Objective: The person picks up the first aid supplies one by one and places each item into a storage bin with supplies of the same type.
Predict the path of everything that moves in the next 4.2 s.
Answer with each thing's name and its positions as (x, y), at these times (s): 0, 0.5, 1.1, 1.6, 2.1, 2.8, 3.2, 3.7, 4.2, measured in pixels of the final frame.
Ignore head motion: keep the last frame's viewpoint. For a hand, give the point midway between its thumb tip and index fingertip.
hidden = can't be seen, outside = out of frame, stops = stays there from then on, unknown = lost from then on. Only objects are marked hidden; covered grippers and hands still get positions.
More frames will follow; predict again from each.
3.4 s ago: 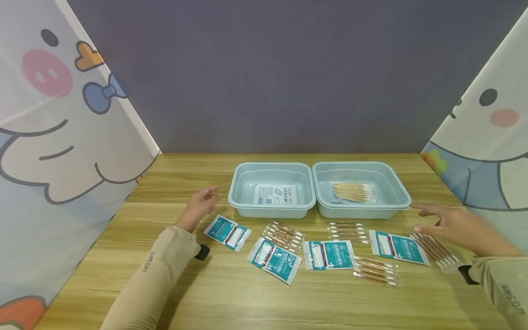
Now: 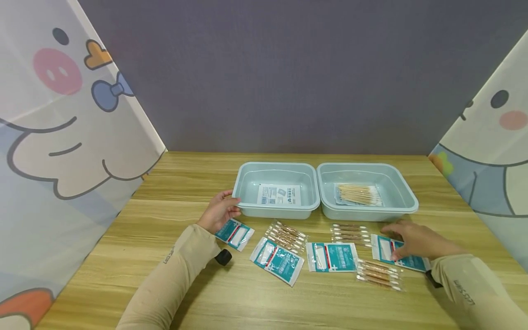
teal and white first aid packet: (400, 252) (399, 252) (398, 253) (395, 245) (388, 243) (381, 236) (376, 233) (369, 229) (361, 221)
right hand: (392, 251) (390, 252) (392, 247) (391, 236) (385, 232) (382, 221) (378, 216) (368, 212) (361, 204)

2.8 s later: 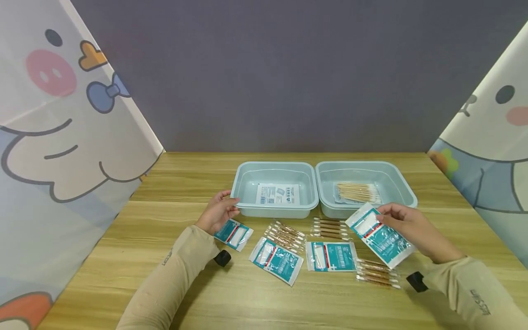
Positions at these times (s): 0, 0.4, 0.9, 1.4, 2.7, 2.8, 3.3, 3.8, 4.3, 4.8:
teal and white first aid packet: (380, 236) (375, 232) (368, 228) (360, 221) (323, 196) (321, 193) (308, 187) (296, 181) (289, 178) (282, 178)
right hand: (381, 219) (377, 215) (367, 211) (360, 203) (321, 178) (320, 177) (306, 171) (293, 165) (284, 162) (276, 163)

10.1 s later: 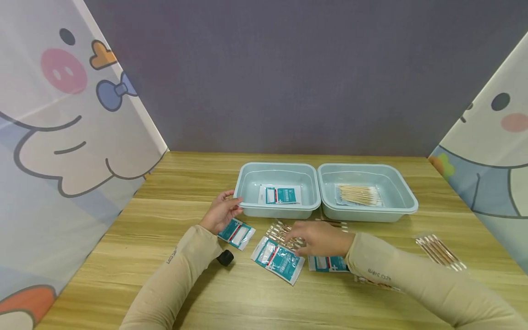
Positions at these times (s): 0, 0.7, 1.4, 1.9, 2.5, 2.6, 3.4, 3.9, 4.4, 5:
teal and white first aid packet: (333, 260) (333, 260) (333, 260) (333, 260) (333, 260) (333, 260) (334, 255) (334, 255) (333, 250) (329, 242)
right hand: (290, 255) (295, 264) (297, 263) (315, 256) (321, 258) (321, 257) (321, 256) (320, 252) (319, 247) (318, 240)

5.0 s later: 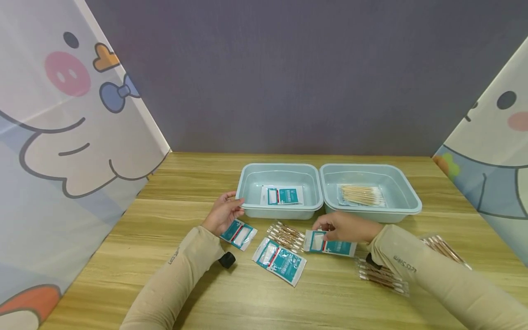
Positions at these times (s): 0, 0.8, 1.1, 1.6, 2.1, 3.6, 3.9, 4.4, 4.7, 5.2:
teal and white first aid packet: (330, 243) (324, 231) (319, 225) (314, 215) (306, 201) (285, 183) stops
right hand: (319, 241) (316, 219) (315, 212) (309, 200) (302, 186) (273, 174) stops

